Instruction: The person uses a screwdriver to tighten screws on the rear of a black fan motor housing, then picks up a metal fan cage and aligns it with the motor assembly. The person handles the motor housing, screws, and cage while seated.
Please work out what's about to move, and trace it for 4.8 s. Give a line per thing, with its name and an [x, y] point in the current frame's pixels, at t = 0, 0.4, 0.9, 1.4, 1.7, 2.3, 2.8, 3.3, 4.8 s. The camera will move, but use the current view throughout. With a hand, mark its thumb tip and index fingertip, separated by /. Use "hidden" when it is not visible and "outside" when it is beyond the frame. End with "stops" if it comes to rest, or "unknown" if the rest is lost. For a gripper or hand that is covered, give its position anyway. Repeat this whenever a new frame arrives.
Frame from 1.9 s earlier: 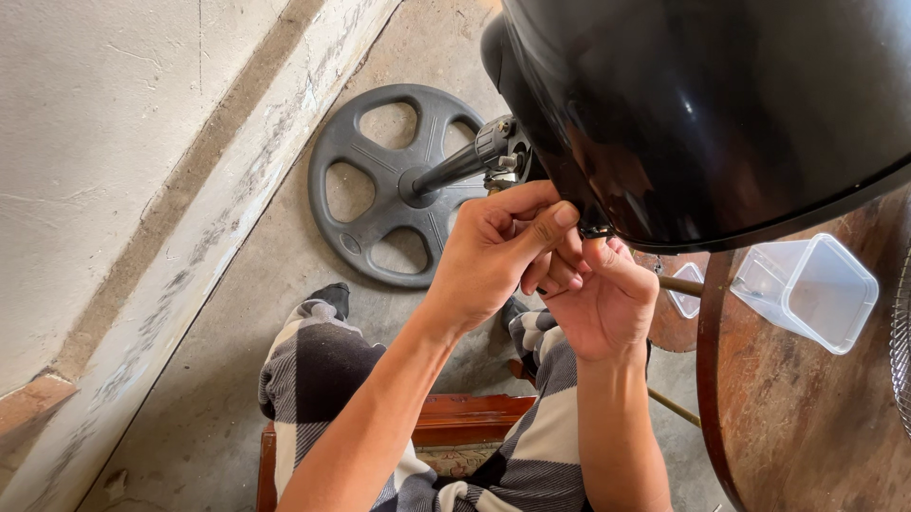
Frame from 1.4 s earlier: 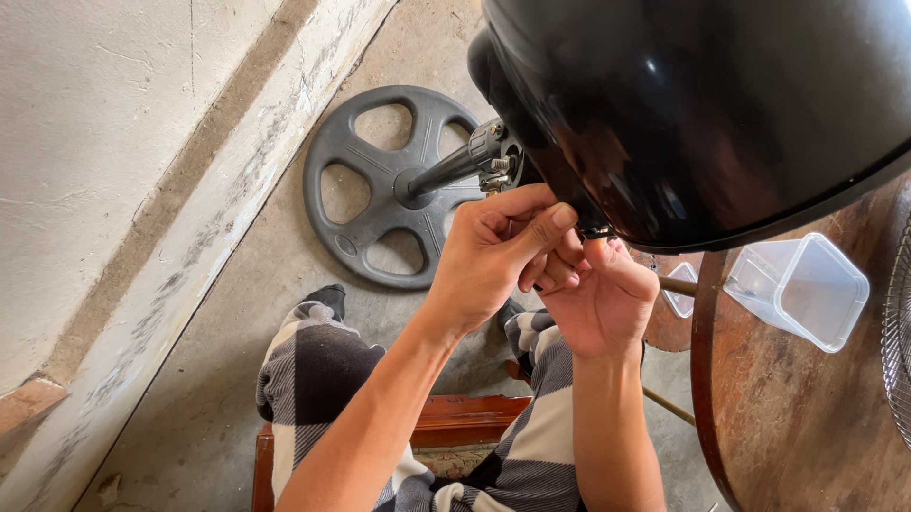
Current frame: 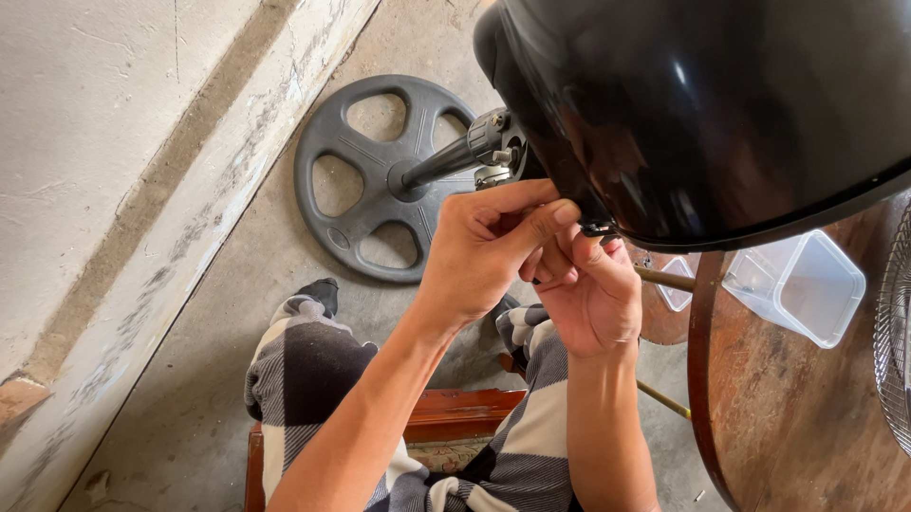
black fan motor housing: [697, 111] [692, 109] [682, 113] [685, 110] [675, 112] [695, 110] [690, 107] [696, 107] [688, 123]
left hand: [560, 208]/[573, 195] [572, 214]/[588, 189] [564, 214]/[575, 215] [577, 223]/[580, 209] [569, 219]/[577, 177] [578, 231]/[582, 183] [583, 232]/[577, 212] [588, 232]/[585, 206] [595, 250]/[595, 160]
right hand: [592, 233]/[584, 254] [600, 228]/[585, 243] [585, 228]/[581, 217] [581, 222]/[575, 225] [584, 221]/[575, 221] [597, 225]/[593, 203] [598, 231]/[598, 207] [610, 231]/[605, 217] [597, 232]/[589, 219]

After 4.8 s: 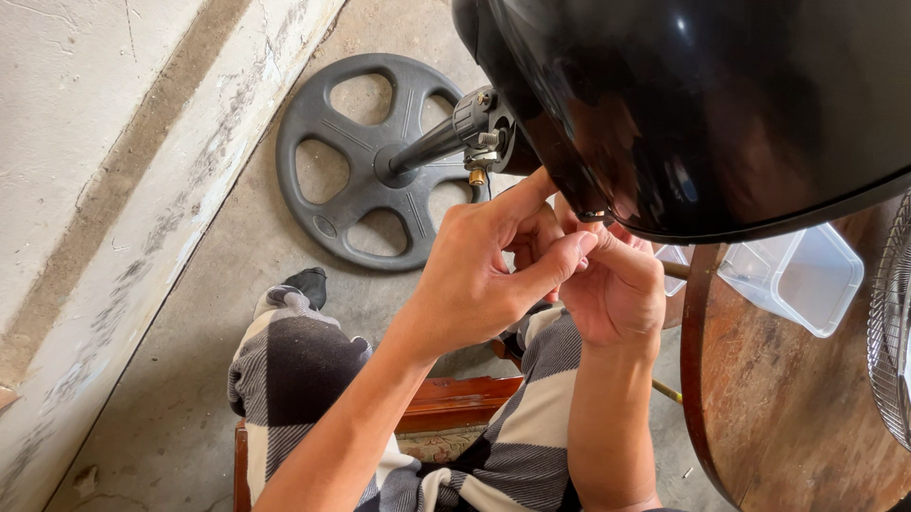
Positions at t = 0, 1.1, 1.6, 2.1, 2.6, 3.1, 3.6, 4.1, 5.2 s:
black fan motor housing: [690, 107] [685, 103] [681, 106] [668, 116] [624, 108] [600, 107] [614, 107] [628, 106] [657, 105]
black-handled screwdriver: hidden hidden hidden [642, 247] [612, 267] [607, 266] [617, 262] [615, 261] [637, 253]
left hand: [589, 244]/[590, 147] [568, 217]/[572, 162] [565, 211]/[563, 152] [558, 215]/[555, 152] [548, 212]/[553, 160] [544, 212]/[551, 161] [542, 211]/[551, 160] [545, 212]/[553, 167] [561, 218]/[558, 171]
right hand: [592, 224]/[583, 210] [581, 209]/[581, 193] [580, 207]/[571, 184] [620, 262]/[616, 226] [593, 277]/[615, 239] [587, 272]/[608, 236] [599, 262]/[630, 242] [615, 263]/[623, 236] [617, 261]/[650, 239]

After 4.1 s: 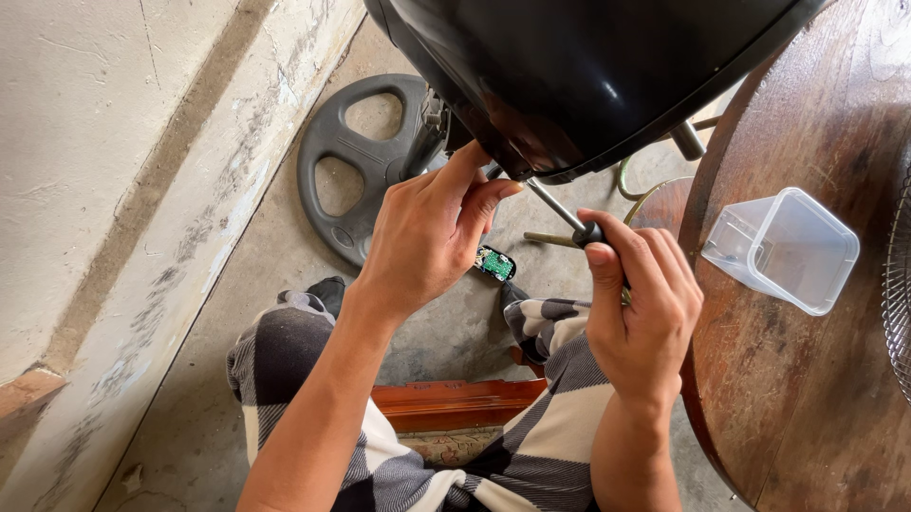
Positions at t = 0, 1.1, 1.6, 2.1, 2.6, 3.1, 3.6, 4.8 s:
black fan motor housing: [576, 74] [605, 70] [612, 61] [614, 52] [616, 43] [589, 51] [564, 59] [564, 51]
black-handled screwdriver: [587, 233] [607, 224] [612, 213] [606, 211] [605, 214] [599, 217] [573, 234] [569, 243]
left hand: [509, 186]/[511, 140] [526, 192]/[518, 145] [528, 190]/[517, 138] [525, 190]/[515, 139] [526, 188]/[514, 140] [519, 185]/[511, 138] [506, 183]/[504, 135] [505, 188]/[503, 168]
right hand: [585, 235]/[593, 208] [586, 232]/[621, 209] [598, 219]/[621, 196] [585, 213]/[618, 200] [594, 212]/[610, 191] [580, 227]/[615, 202] [579, 230]/[577, 217] [552, 254]/[575, 227]

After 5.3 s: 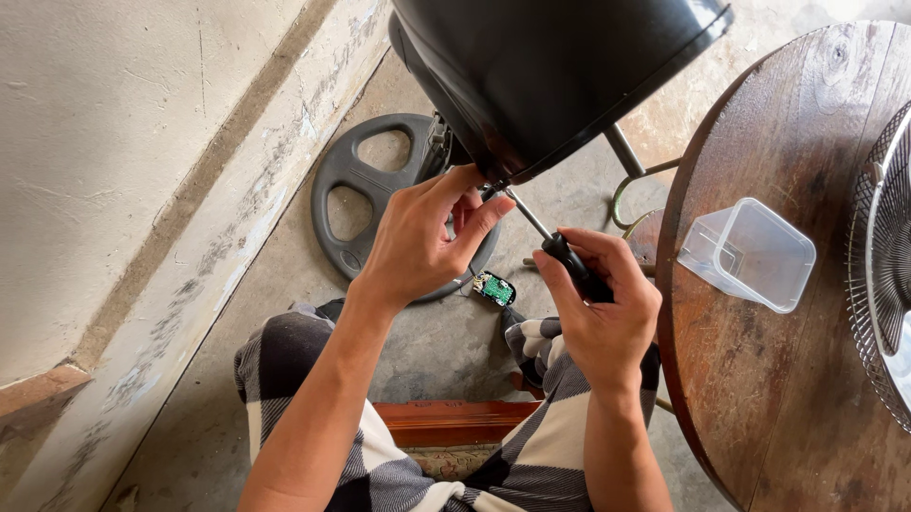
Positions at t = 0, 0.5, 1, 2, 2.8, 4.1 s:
black fan motor housing: [548, 78] [571, 75] [570, 78] [579, 87] [577, 87] [561, 86]
black-handled screwdriver: [555, 246] [565, 242] [562, 245] [565, 254] [581, 228] [590, 230]
left hand: [505, 206]/[499, 186] [506, 197]/[504, 182] [484, 178]/[498, 185] [502, 190]/[516, 196] [511, 189]/[521, 174] [512, 191]/[519, 174]
right hand: [542, 255]/[562, 231] [554, 248]/[570, 226] [549, 252]/[567, 228] [559, 261]/[558, 245] [579, 222]/[580, 212] [570, 236]/[608, 217]

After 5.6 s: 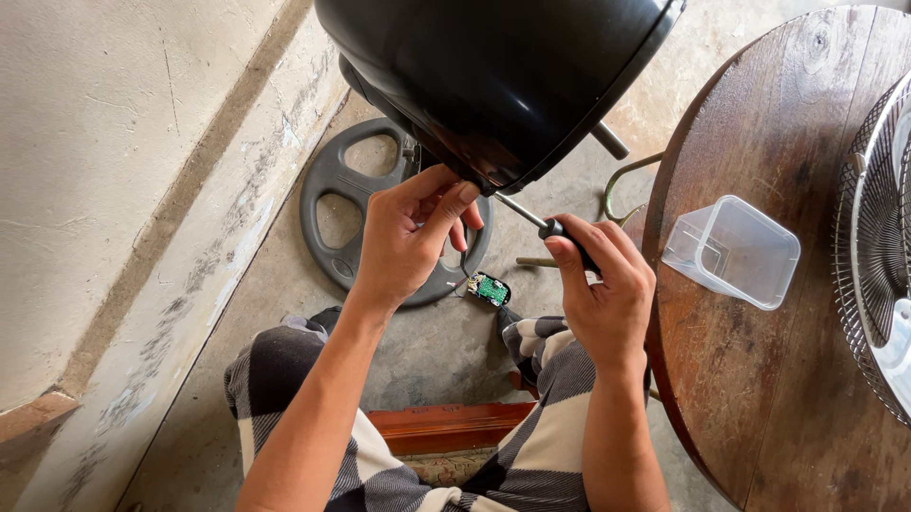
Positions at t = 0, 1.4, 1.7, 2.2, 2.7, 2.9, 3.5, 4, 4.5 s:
black fan motor housing: [495, 82] [504, 75] [504, 75] [500, 74] [511, 75] [515, 76] [506, 116] [498, 132] [498, 132]
black-handled screwdriver: [551, 229] [529, 250] [522, 254] [521, 252] [511, 260] [510, 263] [474, 274] [459, 279] [452, 278]
left hand: [476, 187]/[485, 191] [507, 234]/[515, 233] [503, 230]/[505, 236] [489, 226]/[489, 224] [483, 232]/[484, 232] [466, 222]/[468, 230] [404, 186]/[426, 184] [402, 201]/[419, 182] [402, 199]/[412, 185]
right hand: [546, 238]/[559, 217] [537, 262]/[534, 251] [532, 266]/[517, 262] [528, 280]/[531, 256] [526, 278]/[511, 267] [528, 279]/[509, 270] [494, 296]/[474, 291] [470, 300]/[453, 300] [466, 299]/[446, 294]

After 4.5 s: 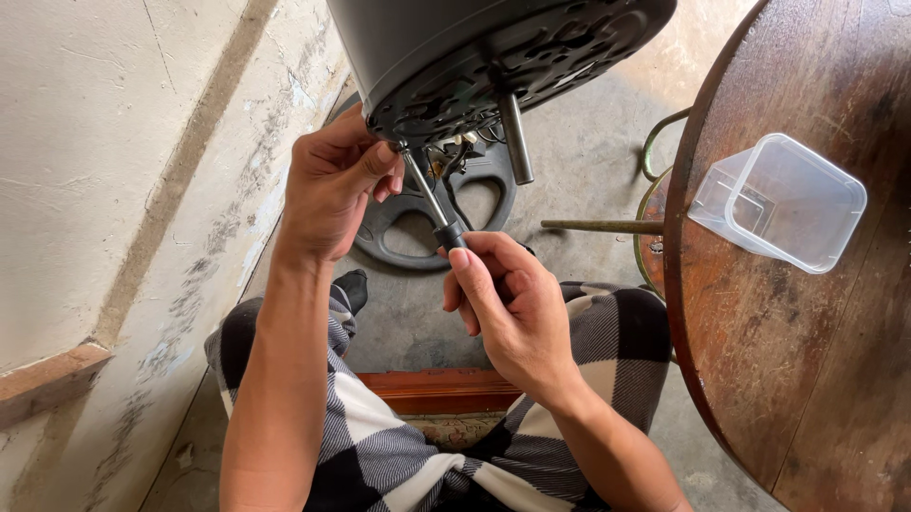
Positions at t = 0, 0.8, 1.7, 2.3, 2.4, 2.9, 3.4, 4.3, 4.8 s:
black fan motor housing: [487, 60] [493, 53] [503, 51] [494, 48] [487, 31] [487, 31] [487, 31] [487, 17] [473, 13]
black-handled screwdriver: [448, 236] [462, 228] [459, 234] [462, 229] [464, 228] [459, 233] [459, 231] [469, 226] [477, 220]
left hand: [392, 148]/[406, 134] [403, 145]/[409, 142] [414, 155]/[413, 141] [414, 157]/[434, 187] [425, 178]/[443, 191] [440, 186]/[447, 191] [431, 172]/[440, 184] [423, 151]/[420, 142] [414, 142]/[405, 125]
right hand: [461, 258]/[443, 254] [467, 242]/[458, 233] [476, 234]/[444, 261] [471, 234]/[453, 231] [476, 231]/[458, 233] [462, 273]/[445, 257] [478, 271]/[453, 258] [488, 261]/[467, 256] [501, 252]/[480, 253]

